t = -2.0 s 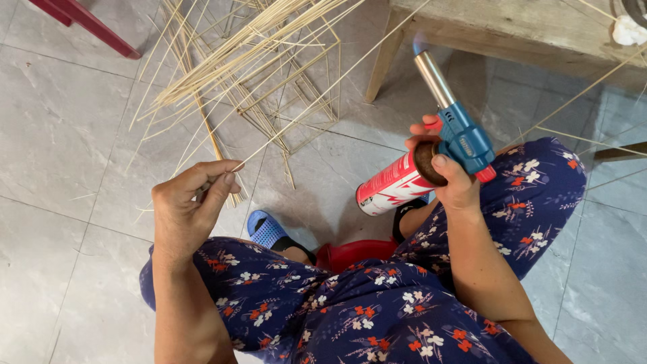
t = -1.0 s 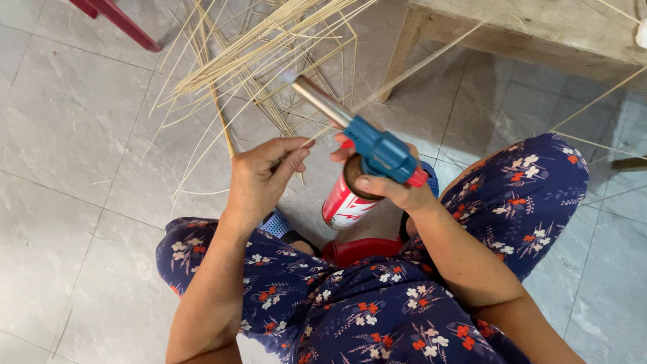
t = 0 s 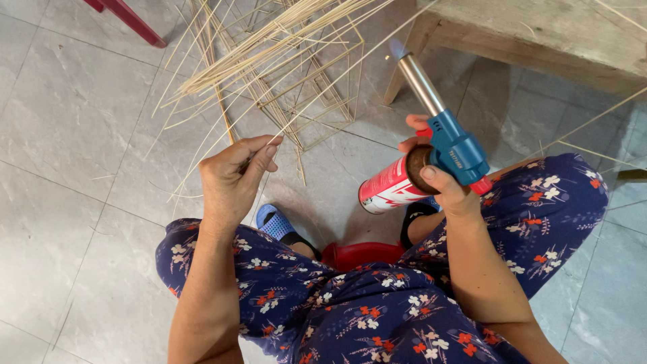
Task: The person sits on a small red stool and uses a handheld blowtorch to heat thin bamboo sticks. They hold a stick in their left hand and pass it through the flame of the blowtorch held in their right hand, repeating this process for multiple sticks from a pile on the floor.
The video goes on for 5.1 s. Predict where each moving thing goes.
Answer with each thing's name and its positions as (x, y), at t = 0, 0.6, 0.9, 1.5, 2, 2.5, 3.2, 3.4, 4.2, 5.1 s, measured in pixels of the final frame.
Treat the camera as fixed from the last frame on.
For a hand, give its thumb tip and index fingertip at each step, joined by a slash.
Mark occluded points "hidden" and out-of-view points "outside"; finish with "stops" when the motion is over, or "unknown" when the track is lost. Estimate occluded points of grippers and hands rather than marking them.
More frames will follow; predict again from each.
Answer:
blue blowtorch with red gas canister: (433, 164) (436, 163) (463, 153) (487, 138) (489, 136) (439, 167) (422, 173) (452, 159) stops
thin bamboo stick: (308, 105) (311, 102) (317, 102) (321, 100) (323, 103) (317, 110) (313, 116) (316, 114) (311, 115) (191, 114)
left hand: (274, 147)/(275, 139) (269, 149)/(271, 140) (269, 153)/(271, 144) (268, 155)/(269, 147) (270, 158)/(270, 150) (271, 154)/(274, 146) (275, 153)/(277, 144) (276, 152)/(277, 145) (274, 153)/(275, 145) (183, 130)/(191, 119)
right hand: (429, 171)/(424, 124) (431, 172)/(423, 125) (458, 155)/(455, 106) (483, 134)/(489, 94) (485, 130)/(496, 92) (433, 176)/(423, 131) (417, 185)/(404, 141) (448, 162)/(445, 116) (443, 160)/(440, 117) (445, 154)/(448, 112)

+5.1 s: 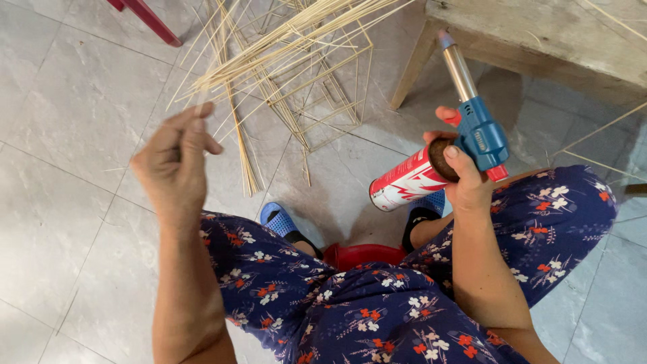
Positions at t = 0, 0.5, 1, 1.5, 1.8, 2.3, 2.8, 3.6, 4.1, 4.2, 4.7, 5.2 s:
blue blowtorch with red gas canister: (456, 155) (447, 152) (445, 155) (451, 168) (448, 163) (459, 134) (448, 154) (438, 169) (470, 153) (473, 152) (472, 156) (496, 143)
thin bamboo stick: (203, 104) (234, 86) (269, 66) (309, 43) (358, 82) (371, 97) (361, 113) (318, 94) (331, 90) (329, 93) (340, 92) (349, 90)
left hand: (195, 119)/(203, 108) outside/(4, 76) unknown
right hand: (450, 153)/(455, 112) (440, 153)/(444, 113) (438, 154)/(442, 113) (446, 175)/(441, 122) (443, 174)/(433, 118) (454, 144)/(445, 94) (444, 167)/(435, 104) (428, 180)/(420, 134) (463, 160)/(458, 109) (468, 158)/(464, 106) (467, 165)/(456, 114) (490, 145)/(491, 95)

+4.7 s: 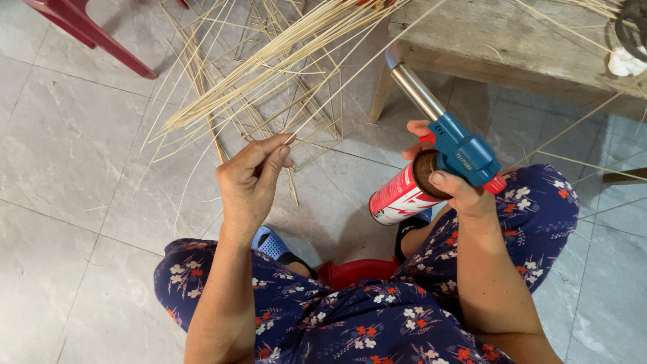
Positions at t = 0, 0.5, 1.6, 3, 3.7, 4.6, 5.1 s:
blue blowtorch with red gas canister: (443, 168) (464, 153) (506, 134) (480, 158) (489, 152) (494, 146) (457, 158)
thin bamboo stick: (312, 115) (320, 113) (333, 103) (329, 103) (328, 107) (321, 118) (294, 116)
left hand: (287, 148)/(288, 136) (287, 152)/(288, 140) (278, 156)/(281, 145) (271, 158)/(273, 149) (272, 159)/(274, 149) (277, 157)/(281, 145) (256, 152)/(258, 139)
right hand: (438, 177)/(425, 128) (457, 156)/(455, 108) (502, 128)/(513, 90) (474, 164)/(472, 115) (482, 154)/(484, 108) (485, 148)/(490, 103) (451, 159)/(450, 116)

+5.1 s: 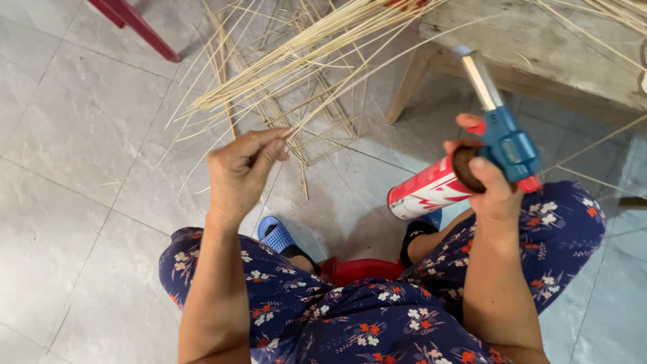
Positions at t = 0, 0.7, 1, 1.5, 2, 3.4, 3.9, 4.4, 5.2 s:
blue blowtorch with red gas canister: (482, 164) (486, 166) (481, 166) (475, 164) (479, 164) (484, 161) (500, 159) (497, 161) (450, 178)
thin bamboo stick: hidden hidden hidden hidden hidden (325, 59) (336, 88) (338, 83) (336, 93)
left hand: (280, 140)/(283, 127) outside (235, 9)/(231, 11) (238, 15)/outside (252, 28)/(247, 15) (301, 92)/(303, 92) (311, 101)/(318, 97) (307, 100)/(310, 93) (306, 108)/(310, 102)
right hand: (476, 165)/(478, 120) (483, 166)/(487, 120) (476, 165)/(478, 123) (469, 163)/(471, 120) (474, 164)/(473, 122) (479, 161)/(485, 117) (496, 153)/(510, 115) (491, 155)/(506, 116) (445, 185)/(439, 141)

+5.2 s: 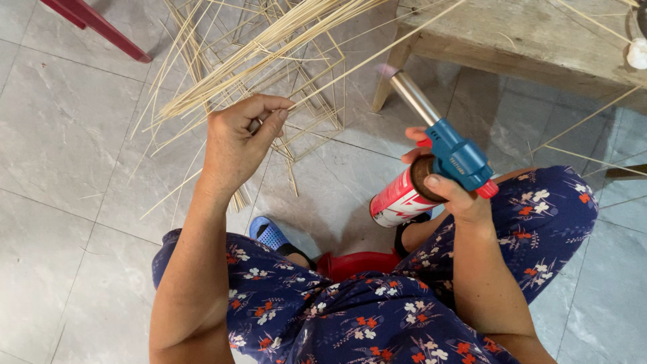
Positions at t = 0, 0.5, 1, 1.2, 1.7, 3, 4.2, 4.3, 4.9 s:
blue blowtorch with red gas canister: (437, 173) (474, 155) (511, 143) (527, 142) (555, 137) (421, 180) (537, 143) (530, 145) (403, 188)
thin bamboo stick: (313, 94) (317, 96) (326, 95) (330, 96) (341, 100) (327, 98) (331, 104) (329, 103) (305, 104)
left hand: (284, 112)/(288, 105) (279, 118)/(282, 109) (276, 122)/(280, 115) (275, 124)/(279, 117) (276, 129)/(280, 121) (281, 122)/(287, 115) (272, 132)/(276, 125) (272, 129)/(277, 121) (291, 111)/(294, 105)
right hand: (432, 181)/(423, 135) (469, 156)/(470, 110) (510, 141)/(521, 98) (526, 138)/(536, 97) (558, 130)/(570, 92) (414, 191)/(403, 154) (539, 136)/(555, 100) (531, 139)/(548, 100) (398, 199)/(385, 159)

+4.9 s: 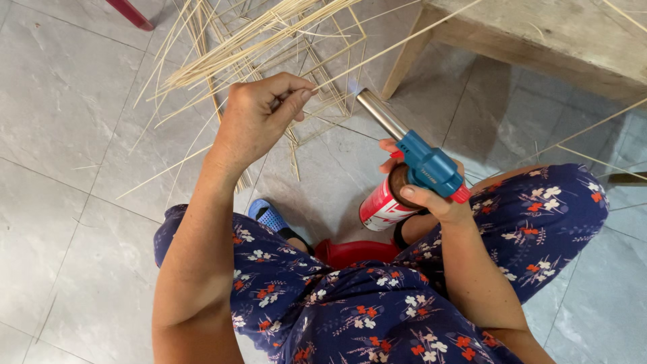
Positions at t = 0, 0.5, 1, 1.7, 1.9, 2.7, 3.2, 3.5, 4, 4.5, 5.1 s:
blue blowtorch with red gas canister: (414, 180) (474, 156) (475, 164) (467, 168) (474, 165) (419, 181) (471, 160) (509, 153) (559, 148) (564, 146) (440, 175)
thin bamboo stick: (321, 86) (300, 73) (170, 74) (415, 129) (402, 125) (316, 86) (318, 91) (324, 89) (331, 94) (334, 96) (328, 91)
left hand: (307, 93)/(310, 86) (286, 81)/(292, 75) (163, 70)/(157, 68) (385, 161)/(392, 153) (395, 195)/(406, 177) (300, 103)/(301, 86) (297, 113)/(297, 95) (295, 116)/(295, 99) stops
right hand: (408, 191)/(398, 150) (470, 155)/(473, 111) (475, 167)/(463, 127) (466, 174)/(452, 125) (472, 170)/(462, 122) (414, 194)/(401, 153) (468, 165)/(464, 116) (507, 155)/(513, 106) (567, 145)/(577, 106) (569, 145)/(582, 109) (435, 186)/(423, 147)

